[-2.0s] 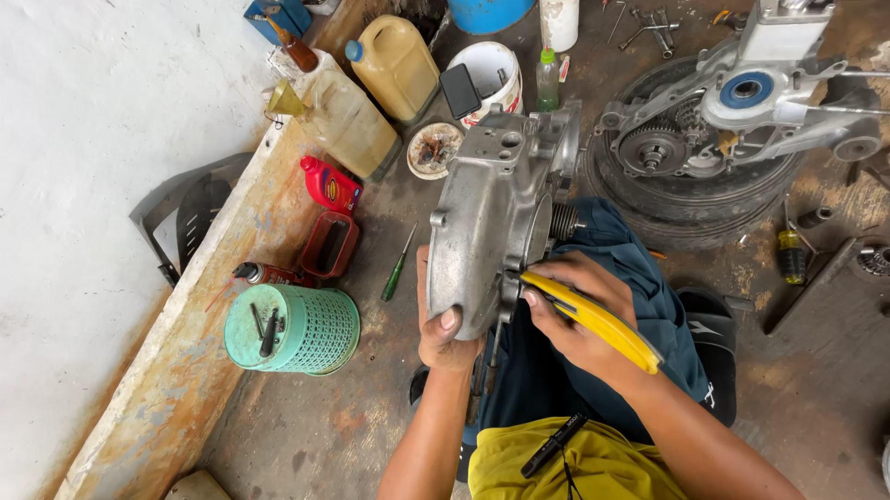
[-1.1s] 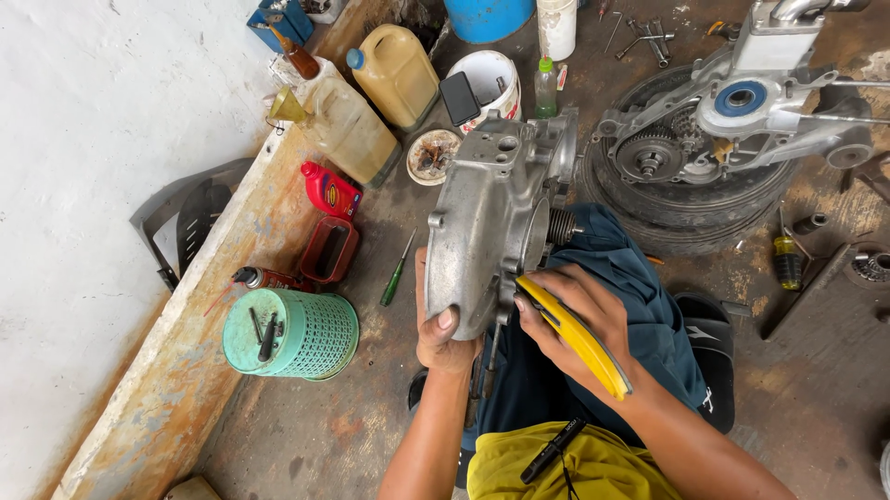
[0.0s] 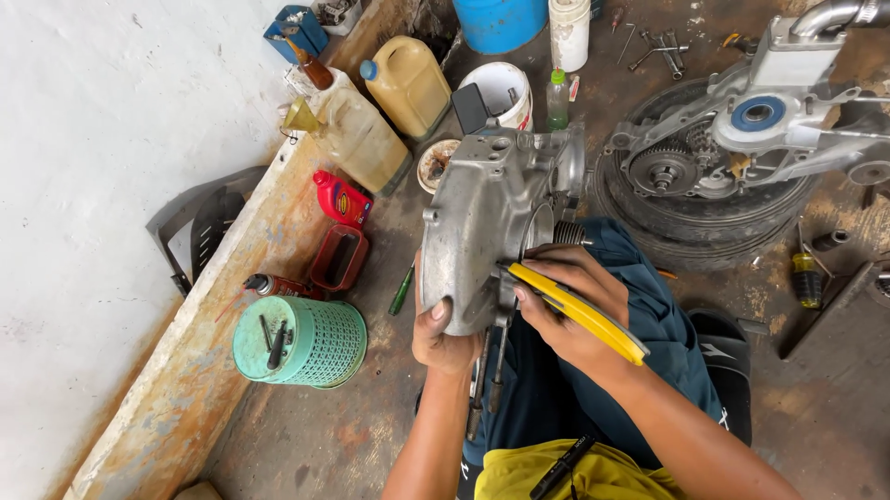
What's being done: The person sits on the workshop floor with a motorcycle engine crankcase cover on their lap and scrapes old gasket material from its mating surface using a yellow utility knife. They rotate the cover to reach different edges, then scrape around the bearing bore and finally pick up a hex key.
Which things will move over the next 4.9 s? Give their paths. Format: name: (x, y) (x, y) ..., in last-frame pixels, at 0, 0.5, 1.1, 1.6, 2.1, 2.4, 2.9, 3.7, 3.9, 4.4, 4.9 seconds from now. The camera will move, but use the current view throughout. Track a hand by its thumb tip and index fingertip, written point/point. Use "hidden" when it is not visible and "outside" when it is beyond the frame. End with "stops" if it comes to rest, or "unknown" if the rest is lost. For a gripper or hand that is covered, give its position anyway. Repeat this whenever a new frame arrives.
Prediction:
silver engine crankcase cover: (492, 229) (490, 232) (488, 230) (489, 232) (487, 234) (486, 231) (486, 232) (482, 236) (478, 243) (490, 248) (466, 262)
yellow utility knife: (578, 310) (561, 328) (555, 328) (551, 336) (555, 332) (548, 335) (552, 333) (560, 325) (615, 325) (633, 333) (588, 355)
left hand: (447, 305)/(437, 236) (438, 310)/(433, 237) (437, 310)/(445, 238) (437, 312)/(446, 238) (433, 305)/(449, 235) (442, 308)/(442, 237) (432, 309)/(443, 239) (430, 311)/(441, 246) (433, 319)/(429, 244) (451, 349)/(454, 269) (418, 352)/(419, 281)
right hand: (519, 279)/(525, 269) (511, 290)/(526, 288) (508, 290)/(523, 290) (501, 296)/(521, 293) (508, 293)/(526, 294) (500, 293)/(522, 294) (500, 292)/(518, 292) (506, 293)/(513, 283) (537, 300)/(540, 292) (557, 317)/(565, 299) (517, 346)/(521, 330)

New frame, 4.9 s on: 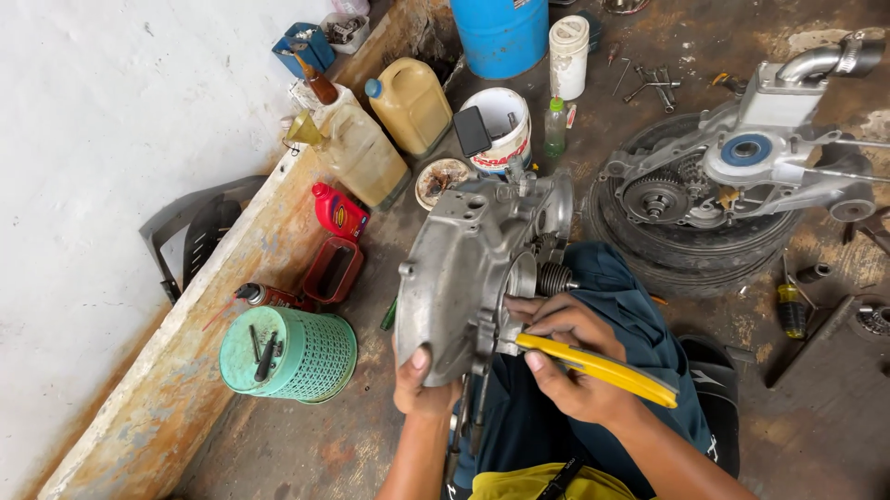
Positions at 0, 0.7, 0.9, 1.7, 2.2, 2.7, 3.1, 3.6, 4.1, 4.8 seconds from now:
silver engine crankcase cover: (476, 271) (461, 295) (458, 294) (495, 314) (499, 322) (502, 324) (504, 324) stops
yellow utility knife: (597, 367) (616, 331) (632, 320) (645, 366) (626, 383) (620, 383) (617, 380) (619, 389) (611, 385) (617, 393)
left hand: (426, 358)/(426, 288) (386, 371)/(421, 337) (375, 375)/(407, 341) (363, 356)/(390, 334) (372, 354)/(423, 315) (372, 360)/(429, 332) (377, 354)/(430, 312) (376, 364)/(432, 324) (377, 357)/(426, 312) (380, 368)/(405, 331)
right hand: (527, 355)/(531, 340) (565, 311)/(563, 301) (579, 295)/(577, 283) (571, 350)/(576, 331) (561, 369)/(572, 357) (554, 369)/(568, 353) (552, 377)/(563, 357) (555, 370)/(563, 359) (550, 369)/(557, 356) (545, 373)/(560, 361)

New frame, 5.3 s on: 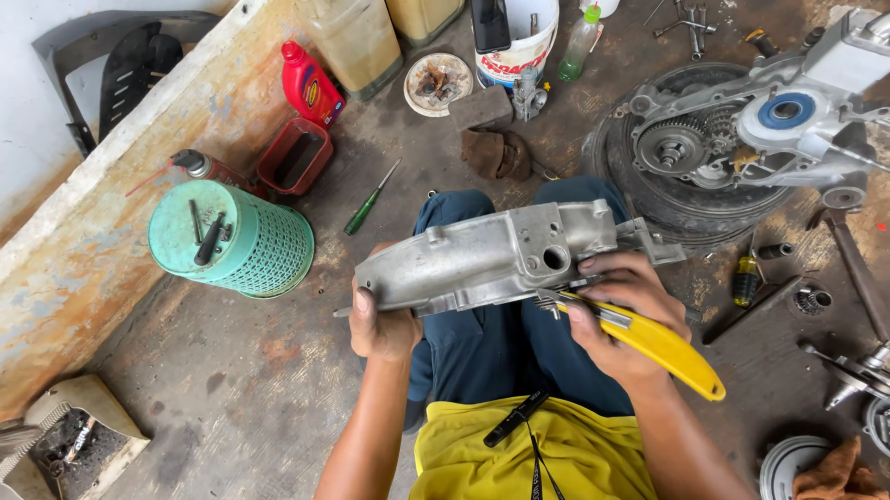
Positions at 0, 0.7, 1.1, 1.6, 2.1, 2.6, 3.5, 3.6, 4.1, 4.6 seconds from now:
silver engine crankcase cover: (512, 257) (518, 255) (506, 238) (508, 239) stops
yellow utility knife: (645, 337) (707, 325) (654, 326) (642, 320) (634, 314) (644, 314) (643, 323) (637, 326) (638, 332) (647, 326)
left hand: (358, 293)/(410, 245) (362, 298)/(394, 243) (366, 268)/(376, 231) (371, 267)/(372, 233) (375, 265)/(373, 227) (383, 269)/(372, 231) (386, 275)/(372, 237) (385, 272)/(368, 236) (390, 275)/(379, 234) (379, 278)/(373, 237)
right hand: (564, 302)/(588, 297) (671, 304)/(670, 278) (585, 316)/(610, 283) (571, 288)/(584, 273) (560, 282)/(574, 272) (569, 280)/(585, 271) (574, 286)/(583, 273) (565, 286)/(576, 276) (569, 293)/(580, 283) (574, 293)/(586, 279)

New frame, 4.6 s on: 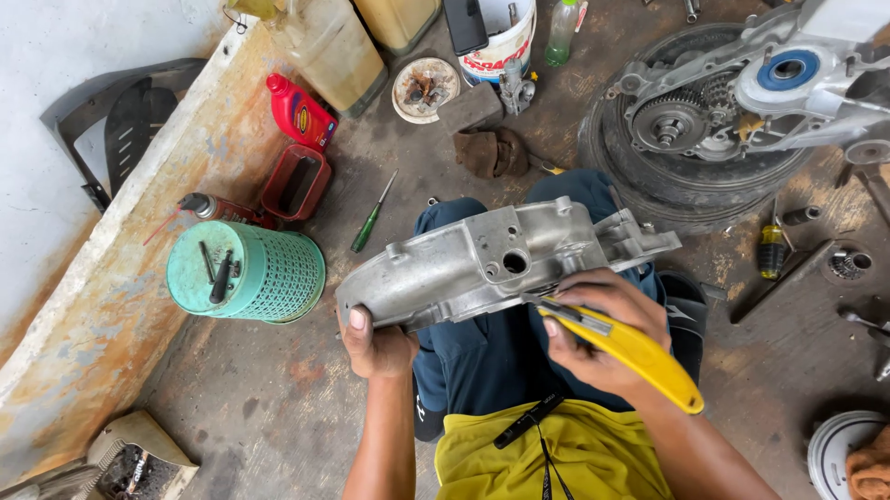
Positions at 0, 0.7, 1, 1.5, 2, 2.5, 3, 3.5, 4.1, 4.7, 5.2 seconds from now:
silver engine crankcase cover: (495, 264) (502, 283) (491, 263) (489, 256) (491, 254) (483, 242) (480, 231) (473, 222) (475, 222) (480, 231) (486, 247)
yellow utility knife: (626, 347) (741, 363) (661, 354) (632, 345) (639, 350) (650, 306) (632, 296) (657, 283) (667, 265) (681, 267) (696, 273)
left hand: (365, 315)/(357, 274) (364, 342)/(383, 280) (350, 308)/(363, 268) (348, 294)/(362, 254) (352, 291)/(366, 256) (356, 274)/(372, 245) (348, 251)/(371, 231) (338, 232)/(355, 223) (339, 224)/(354, 226) (407, 261)/(377, 244) (420, 284)/(362, 245)
right hand: (548, 319)/(562, 302) (649, 328)/(672, 302) (585, 326)/(613, 312) (559, 317)/(570, 303) (563, 320)/(576, 306) (575, 287)/(588, 271) (568, 282)/(573, 264) (585, 261)/(596, 244) (603, 247)/(617, 228) (615, 252)/(630, 230) (647, 253)/(668, 228)

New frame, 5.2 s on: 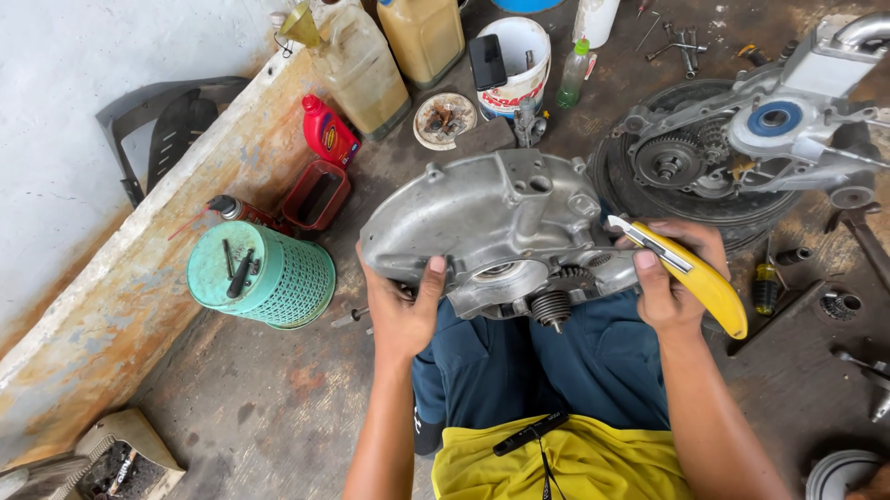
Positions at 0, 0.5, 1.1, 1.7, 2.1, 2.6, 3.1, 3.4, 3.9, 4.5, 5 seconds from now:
silver engine crankcase cover: (501, 236) (512, 239) (515, 222) (524, 216) (529, 220) (525, 221) (522, 228) stops
yellow utility knife: (688, 272) (728, 290) (721, 253) (699, 235) (664, 223) (635, 241) stops
left hand: (439, 263)/(389, 226) (493, 263)/(343, 212) (491, 227)/(361, 166) (500, 211)/(407, 149) (497, 205)/(416, 143) (500, 203)/(423, 146) (497, 207)/(420, 152) (495, 207)/(420, 155) stops
right hand: (645, 254)/(665, 232) (664, 259)/(682, 237) (662, 233)/(664, 209) (641, 223)/(642, 203) (600, 220)/(609, 200) (579, 228)/(580, 220) stops

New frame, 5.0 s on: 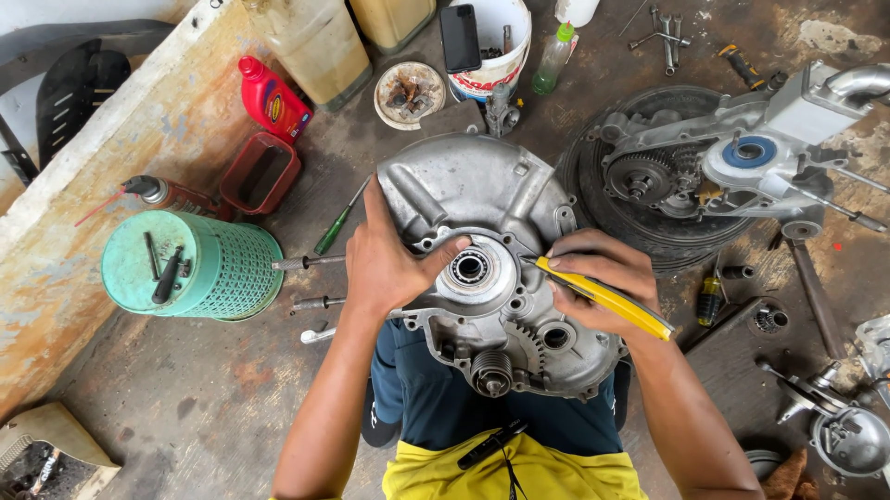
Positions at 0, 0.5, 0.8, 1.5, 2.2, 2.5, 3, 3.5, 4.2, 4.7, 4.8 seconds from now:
yellow utility knife: (605, 296) (619, 285) (610, 299) (675, 256) (670, 311) (612, 347) (627, 375) (645, 320) (607, 332) stops
left hand: (461, 240)/(383, 173) (464, 240)/(385, 171) (464, 239)/(385, 172) (463, 249)/(371, 178) (467, 248)/(366, 171) (463, 247)/(371, 174) (464, 253)/(371, 180) (463, 247)/(375, 180) (481, 346)/(486, 313) (476, 348)/(443, 324) (424, 328)/(395, 323)
right hand: (550, 274)/(551, 269) (561, 274)/(566, 260) (577, 269)/(570, 250) (615, 234)/(661, 183) (653, 287)/(644, 246) (584, 325)/(587, 306) (599, 340)/(595, 331) (622, 287)/(647, 277) (568, 301)/(595, 292) (570, 301)/(595, 298) (572, 302)/(598, 300)

